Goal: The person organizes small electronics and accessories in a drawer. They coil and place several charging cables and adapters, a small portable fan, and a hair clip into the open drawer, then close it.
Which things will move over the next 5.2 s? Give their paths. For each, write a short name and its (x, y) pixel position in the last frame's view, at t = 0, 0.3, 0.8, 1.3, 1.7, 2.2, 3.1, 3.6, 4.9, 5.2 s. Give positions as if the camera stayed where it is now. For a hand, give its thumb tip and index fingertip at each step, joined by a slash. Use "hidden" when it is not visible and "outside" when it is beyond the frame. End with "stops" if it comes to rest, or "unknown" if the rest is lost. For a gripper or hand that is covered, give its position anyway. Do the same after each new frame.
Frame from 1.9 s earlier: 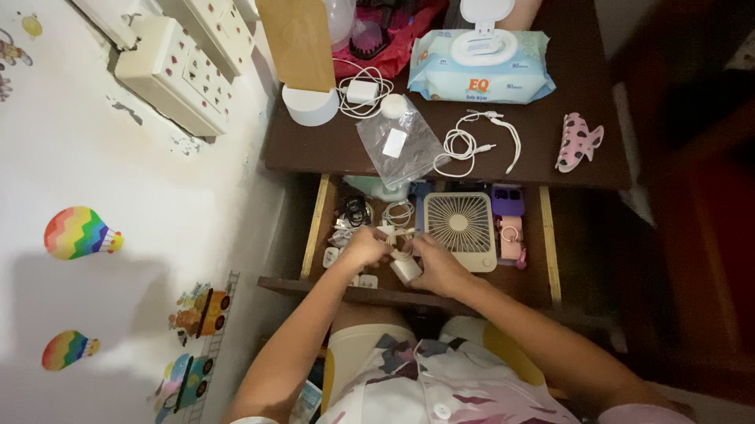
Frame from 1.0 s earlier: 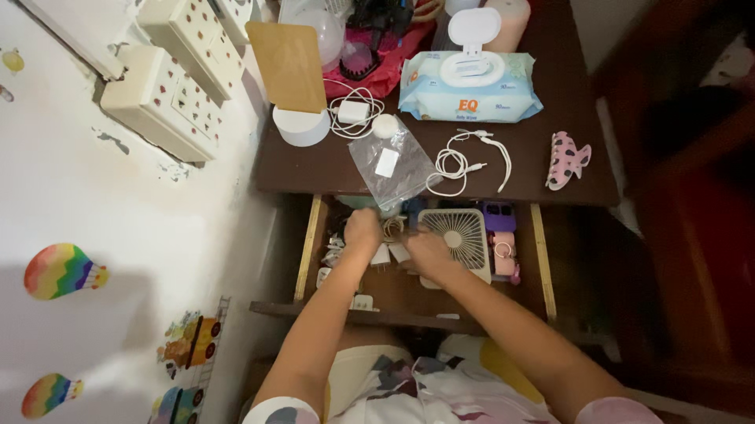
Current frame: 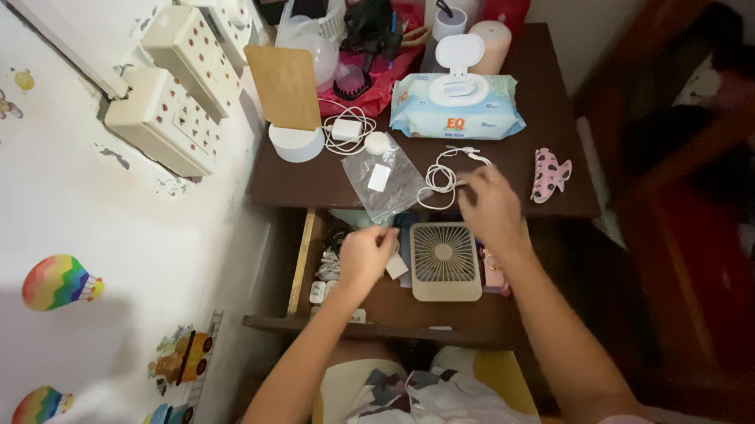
white USB cable: (441, 181) (445, 178) (478, 149) (431, 198) (413, 171) (470, 172) (380, 211) (398, 238) (357, 227) (349, 222)
white wrist strap: (478, 157) (478, 157) (491, 189) (451, 242) (469, 242) stops
left hand: (396, 231)/(389, 235) (415, 238)/(404, 245) (416, 222)/(415, 216) (430, 217)/(418, 185) (338, 209)/(342, 192) (345, 232)/(346, 222) (368, 230)/(377, 196) (387, 239)/(407, 252) (343, 217)/(368, 215) (320, 212)/(345, 198)
right hand: (461, 197)/(461, 183) (464, 187)/(467, 182) (500, 156)/(498, 149) (462, 196)/(467, 180) (544, 136)/(551, 135) (645, 85)/(664, 78) (427, 218)/(426, 204) (407, 232)/(405, 219) (369, 248)/(345, 217) (364, 258)/(354, 260)

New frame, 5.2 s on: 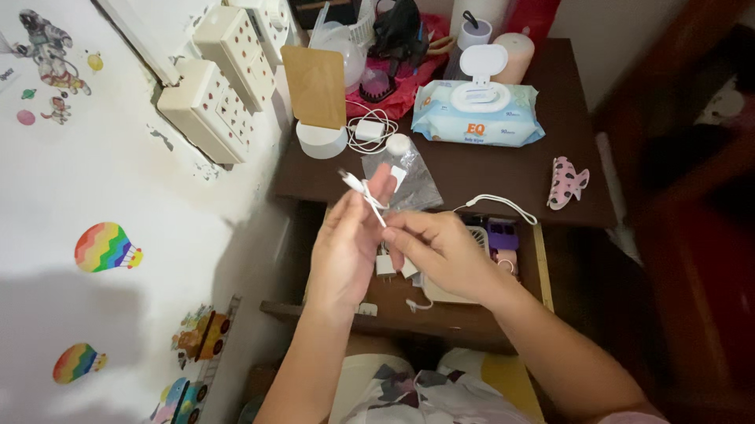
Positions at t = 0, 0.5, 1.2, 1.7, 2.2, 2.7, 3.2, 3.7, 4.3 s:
white USB cable: (376, 210) (400, 223) (371, 217) (385, 240) (370, 218) (346, 222) (390, 238) (387, 222) (395, 225)
left hand: (352, 196)/(376, 184) (373, 235)/(392, 237) (349, 201)/(375, 189) (357, 237)/(377, 250) (355, 208)/(382, 204) (316, 202)/(342, 188) (366, 250)/(387, 256) (378, 221)/(393, 212) (382, 216)/(398, 214)
right hand: (390, 241)/(379, 244) (419, 199)/(424, 216) (389, 247)/(382, 268) (427, 206)/(433, 225) (392, 239)/(372, 231) (404, 262)/(389, 263) (415, 226)/(407, 204) (396, 234)/(392, 225) (426, 242)/(407, 241)

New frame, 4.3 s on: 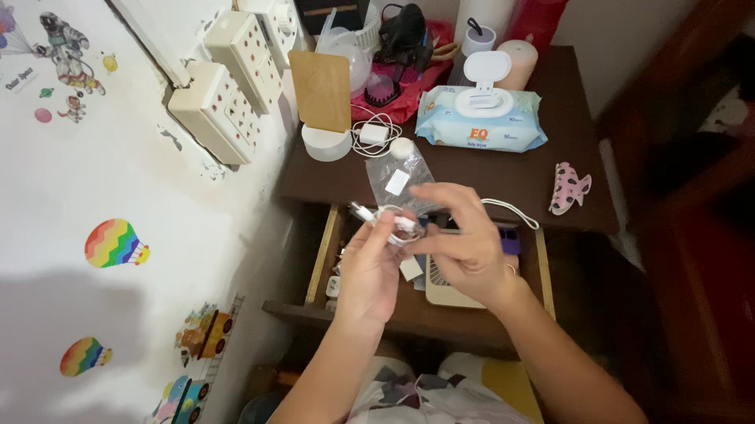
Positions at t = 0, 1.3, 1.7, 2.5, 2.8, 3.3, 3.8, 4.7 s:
white USB cable: (396, 225) (407, 238) (407, 228) (408, 225) (410, 226) (426, 233) (429, 229) (409, 212)
left hand: (383, 216)/(400, 213) (402, 239)/(418, 236) (410, 236)/(415, 237) (400, 234)/(418, 215) (410, 238)/(423, 212) (423, 247)/(425, 241) (430, 241)/(425, 238) (407, 225)/(418, 220)
right hand: (427, 242)/(408, 241) (434, 247)/(429, 236) (434, 244)/(425, 225) (424, 237)/(415, 226) (428, 236)/(426, 228) (444, 246)/(433, 234) (445, 240)/(442, 225) (430, 224)/(428, 212)

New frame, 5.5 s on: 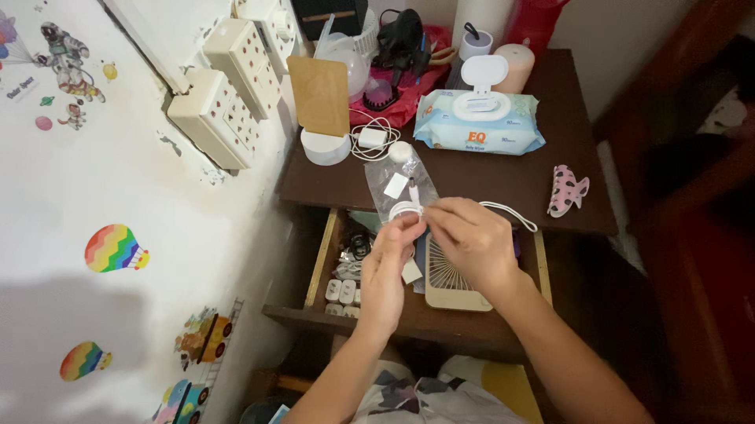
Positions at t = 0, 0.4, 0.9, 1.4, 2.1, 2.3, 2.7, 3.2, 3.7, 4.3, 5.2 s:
white USB cable: (407, 212) (405, 236) (411, 260) (406, 227) (402, 257) (391, 260) (383, 261) (376, 275) (362, 249) stops
left hand: (390, 232)/(417, 219) (371, 213)/(384, 224) (414, 274)/(417, 267) (396, 244)/(398, 235) (325, 227)/(316, 223) (347, 249)/(348, 246) (378, 265)/(378, 251) (372, 275)/(371, 265) (332, 244)/(334, 236) (352, 249)/(352, 252) (350, 225)/(345, 226)
right hand: (431, 218)/(430, 210) (429, 228)/(424, 220) (423, 264)/(422, 255) (419, 248)/(412, 245) (408, 255)/(409, 255) (401, 255)/(402, 251) (391, 250)/(392, 248) (385, 269)/(385, 266) (375, 247)/(375, 241) (370, 249)/(371, 235) (435, 244)/(434, 240)

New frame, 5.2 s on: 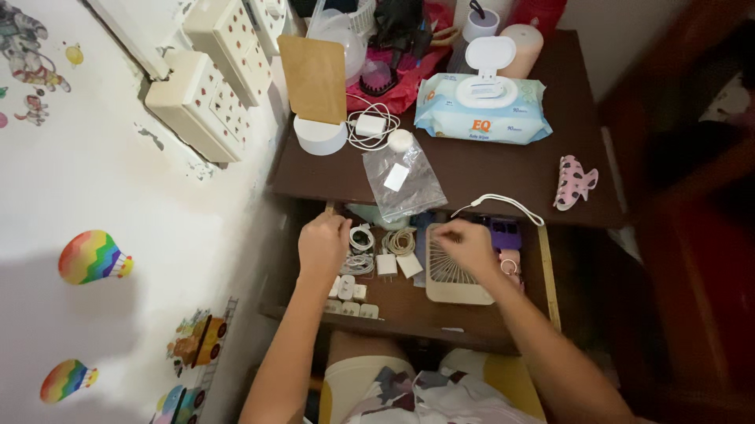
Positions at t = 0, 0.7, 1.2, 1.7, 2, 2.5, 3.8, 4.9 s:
white wrist strap: (506, 199) (489, 206) (480, 201) (436, 247) (429, 255) (414, 266) (430, 316) (439, 328)
left hand: (347, 222)/(342, 223) (352, 258)/(355, 253) (428, 283)/(429, 276) (437, 279)/(439, 267) (397, 275)/(398, 275) (388, 273)/(386, 256) (404, 311)/(409, 307) (409, 309)/(426, 301)
right hand: (436, 240)/(435, 235) (488, 205)/(487, 202) (489, 203)/(489, 201) (444, 243)/(436, 237) (442, 246)/(436, 238) (427, 273)/(419, 264) (459, 323)/(446, 317) (424, 235)/(415, 220)

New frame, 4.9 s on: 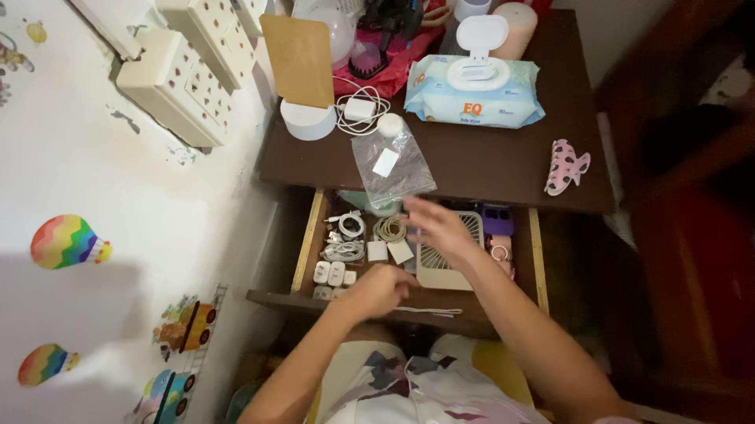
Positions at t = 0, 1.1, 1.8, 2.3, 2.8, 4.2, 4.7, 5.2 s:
clear plastic zip bag: (390, 165) (395, 235) (407, 265) (403, 274) (406, 281) (362, 249) (358, 240) (379, 254)
small round white case: (390, 125) (390, 125) (390, 125) (390, 125) (390, 125) (391, 123) (404, 123) (431, 220)
left hand: (397, 292)/(414, 284) (373, 247)/(346, 199) (405, 268)/(403, 269) (404, 274)/(396, 276) (401, 283)/(397, 280) (320, 251)/(318, 250) (322, 245)/(325, 241) (342, 249)/(347, 249)
right hand: (413, 217)/(405, 203) (422, 243)/(409, 219) (417, 272)/(410, 258) (409, 280)/(410, 275) (416, 283)/(418, 280) (386, 128)/(408, 116) (394, 123)/(411, 112) (407, 230)/(403, 225)

